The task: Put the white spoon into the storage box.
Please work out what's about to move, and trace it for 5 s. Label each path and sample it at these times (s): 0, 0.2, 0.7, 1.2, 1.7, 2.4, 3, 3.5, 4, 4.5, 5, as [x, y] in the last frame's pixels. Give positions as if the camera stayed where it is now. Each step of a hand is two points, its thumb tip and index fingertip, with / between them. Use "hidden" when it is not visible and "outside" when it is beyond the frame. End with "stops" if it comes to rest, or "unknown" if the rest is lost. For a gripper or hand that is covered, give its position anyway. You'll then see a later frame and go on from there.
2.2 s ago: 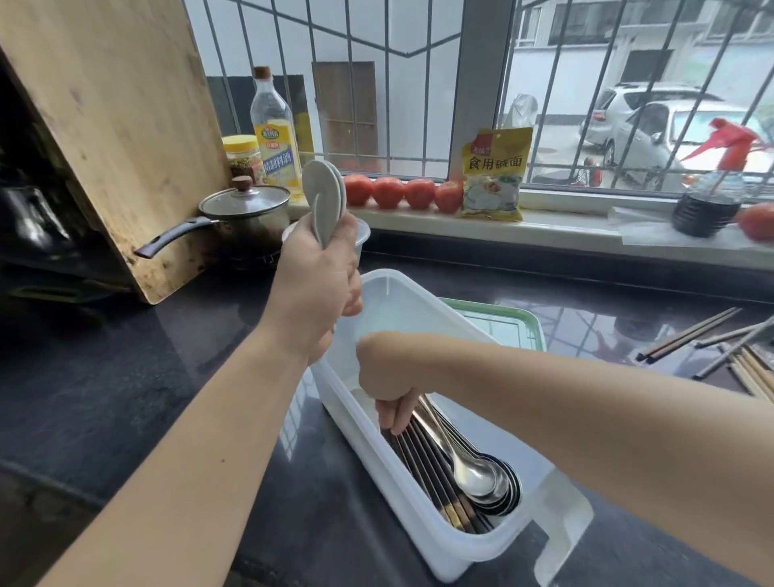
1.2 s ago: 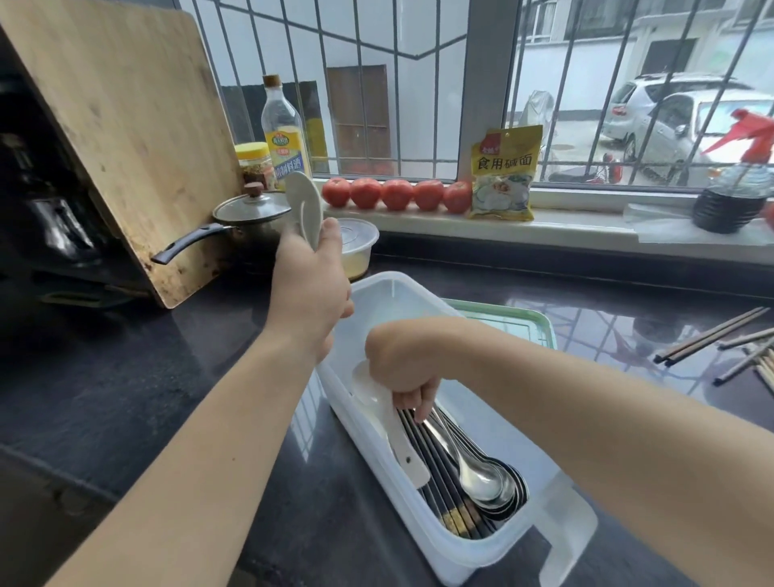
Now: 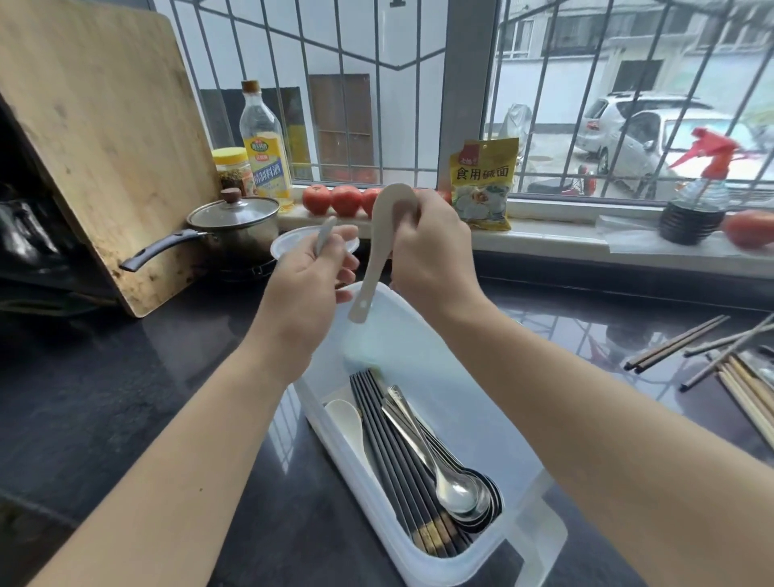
white ceramic soup spoon: [381, 248] [374, 362] [361, 451] [344, 419] stops
small thin white spoon: [324, 237] [266, 232] [287, 225] [318, 297] [375, 456] hidden hidden hidden hidden hidden hidden
left hand: [328, 234]/[356, 236] [282, 234]/[311, 239] [293, 218]/[331, 236] [300, 221]/[337, 226] [326, 232]/[309, 195] [326, 243]/[344, 237] outside [739, 430]/[770, 431] [750, 434]/outside [748, 434]/outside outside
right hand: [406, 204]/[388, 216] [366, 313]/[365, 323] [354, 402]/[362, 423] [316, 262]/[307, 277] [358, 423]/[371, 438] [345, 345]/[363, 365] outside outside outside outside outside

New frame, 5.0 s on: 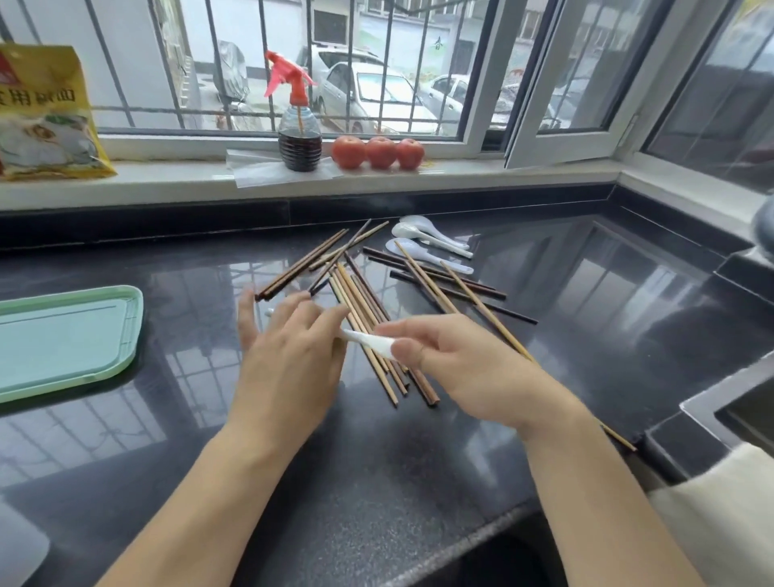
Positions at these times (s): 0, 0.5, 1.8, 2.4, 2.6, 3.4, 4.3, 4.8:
long-handled white spoon: [366, 341] [288, 289] [277, 273] hidden hidden hidden hidden hidden
long-handled white spoon: [428, 238] [428, 238] [431, 192] [54, 177] outside outside outside outside
bunch of mixed long chopsticks: [472, 309] [460, 319] [421, 297] [421, 297] [421, 297] hidden hidden hidden
left hand: [338, 343]/[345, 320] [303, 306]/[307, 347] [275, 294]/[289, 315] unknown
right hand: [389, 337]/[368, 329] [476, 347]/[493, 316] [437, 202]/[432, 210] [51, 186]/[47, 218] outside outside outside outside

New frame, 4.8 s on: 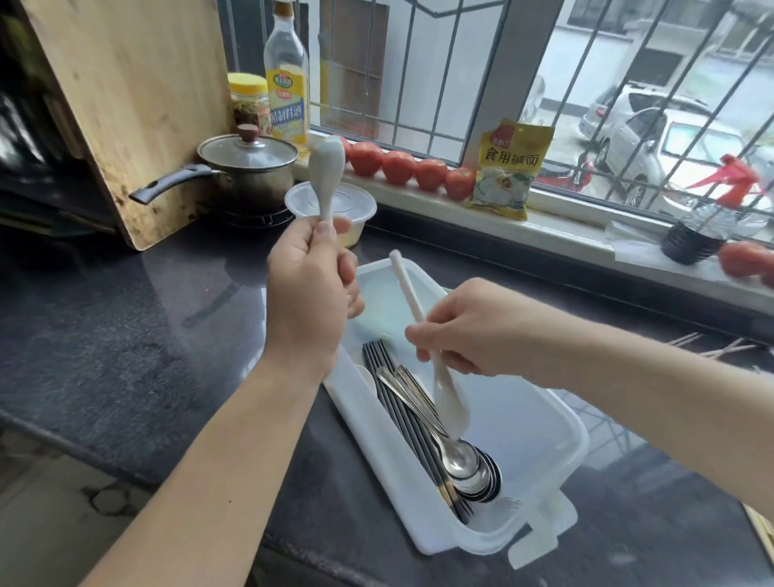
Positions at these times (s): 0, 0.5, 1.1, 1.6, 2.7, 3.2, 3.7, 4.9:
long-handled white spoon: [325, 196] [381, 212] [459, 346] [435, 320] [362, 265] [374, 277] [432, 305] [398, 415]
long-handled white spoon: [432, 349] [435, 431] [436, 414] [436, 414] [430, 425] [449, 434] [446, 418] [446, 418]
left hand: [323, 230]/[353, 232] [363, 239]/[385, 249] [425, 330]/[447, 343] [405, 316]/[408, 336] [332, 274]/[345, 276] [341, 285]/[352, 287] [436, 293]/[418, 300] [389, 317]/[391, 294]
right hand: [412, 334]/[432, 364] [439, 398]/[439, 406] [463, 310]/[445, 321] [442, 327]/[438, 333] [430, 392]/[430, 403] [450, 397]/[445, 408] [405, 284]/[414, 314] [405, 418]/[420, 432]

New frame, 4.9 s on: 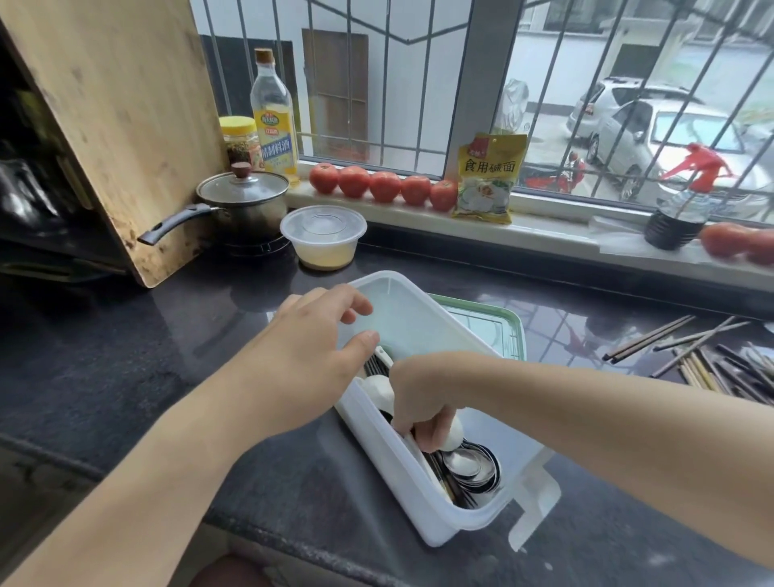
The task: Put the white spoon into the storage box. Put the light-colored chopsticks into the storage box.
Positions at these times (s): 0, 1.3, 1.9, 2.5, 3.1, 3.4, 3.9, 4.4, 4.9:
long-handled white spoon: [397, 418] [413, 421] stops
light wooden chopstick: hidden hidden hidden outside outside outside outside outside [713, 375]
golden-brown wooden chopstick: hidden hidden hidden hidden outside outside outside [771, 473] [720, 461]
bunch of mixed long chopsticks: [744, 373] [744, 373] [744, 373] outside outside outside stops
bunch of brown chopsticks: hidden hidden outside outside outside [760, 416] outside outside outside
left hand: [374, 325]/[375, 304] [396, 323]/[400, 314] [765, 460]/outside [712, 428]/[737, 434] [675, 410]/[697, 405] [667, 409]/[692, 405] [681, 420]/[713, 423] [705, 417]/[708, 427] [636, 386]/[656, 398]
right hand: [405, 420]/[419, 431] [442, 393]/[441, 395] outside outside outside [750, 453]/[757, 453] outside outside [765, 484]/[766, 506]

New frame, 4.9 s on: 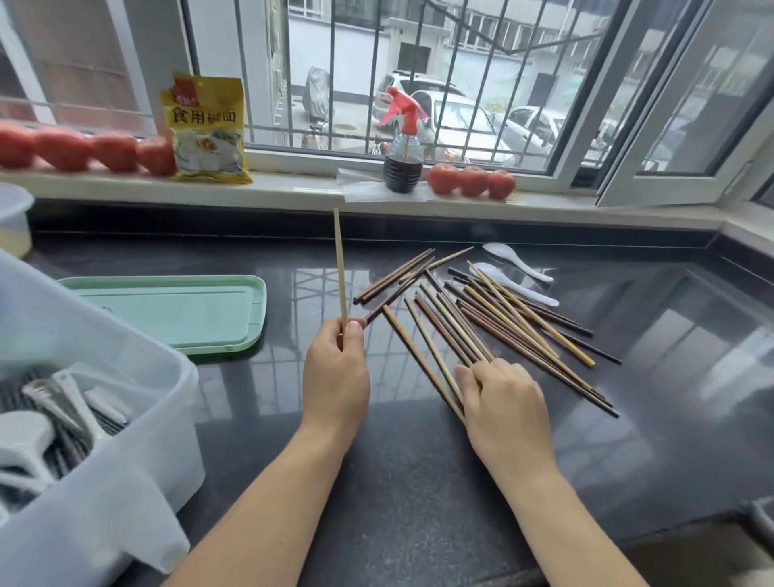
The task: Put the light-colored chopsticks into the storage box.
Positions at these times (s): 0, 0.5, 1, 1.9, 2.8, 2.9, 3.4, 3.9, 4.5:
light wooden chopstick: [341, 278] [364, 278] [344, 313] [384, 258] [335, 273] [335, 283] [320, 316] [328, 261] [340, 234]
light wooden chopstick: [433, 351] [433, 351] [415, 354] [391, 248] [341, 273] [340, 282] [326, 316] [332, 255] [342, 206]
light wooden chopstick: hidden hidden [459, 338] [459, 338] [458, 241] [441, 253] [335, 318] [342, 274] [354, 309]
light wooden chopstick: [438, 263] [438, 263] [438, 263] [438, 263] [438, 263] [438, 263] [438, 263] [420, 267] [421, 268]
golden-brown wooden chopstick: [426, 366] [397, 395] stops
left hand: [350, 319]/[369, 325] [365, 316]/[380, 312] [349, 320]/[381, 314] [377, 316]/[396, 317] [343, 316]/[359, 313] [344, 316]/[362, 310] [329, 319]/[350, 311] [355, 321]/[369, 320] [361, 332]/[375, 332]
right hand: [463, 372]/[467, 391] [445, 380]/[447, 383] [434, 407]/[420, 383] [421, 197]/[402, 217] [464, 254]/[459, 253] [461, 237]/[460, 236] [370, 327]/[340, 304] [444, 262]/[447, 261] [442, 238]/[451, 241]

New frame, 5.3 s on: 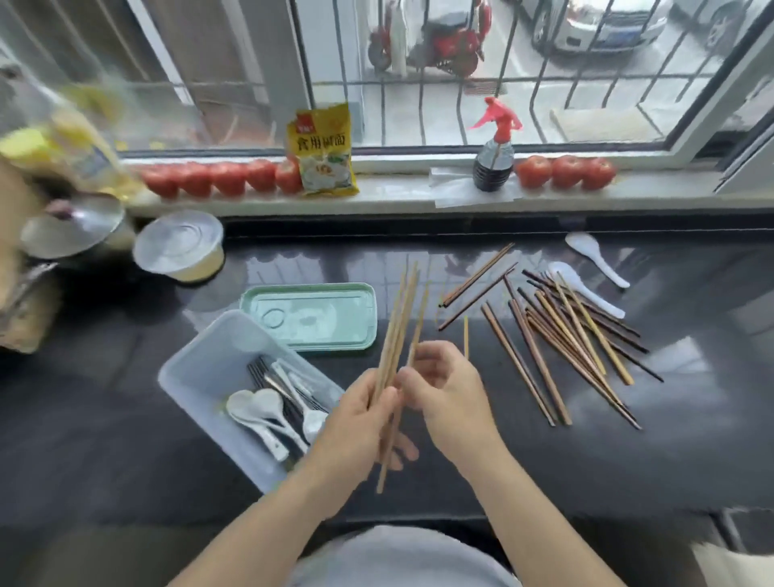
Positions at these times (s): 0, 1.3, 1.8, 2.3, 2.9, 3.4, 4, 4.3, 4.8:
light wooden chopstick: [389, 339] [114, 367] [91, 403] [82, 428] [134, 366] [82, 419] [144, 387] [179, 365] [58, 418]
light wooden chopstick: [394, 339] [122, 365] [97, 401] [88, 426] [140, 364] [90, 416] [149, 385] [182, 364] [251, 416]
light wooden chopstick: [400, 339] [55, 372] [42, 409] [21, 436] [154, 298] [189, 421] [34, 435] stops
light wooden chopstick: [402, 393] [46, 364] [177, 309] [194, 425] [55, 450] stops
left hand: [392, 385]/[408, 387] [132, 434]/[148, 451] [122, 456]/[147, 462] [103, 483]/[132, 485] [146, 427]/[173, 438] [106, 473]/[122, 473] [149, 440]/[172, 434] [183, 422]/[209, 421] [90, 455]/[115, 446]
right hand: [401, 374]/[403, 360] [197, 374]/[198, 379] [254, 311]/[267, 327] [266, 400]/[270, 405] [265, 290]/[259, 314] [277, 416]/[278, 413] [209, 393]/[200, 398] [177, 399]/[175, 418] [286, 413]/[284, 422]

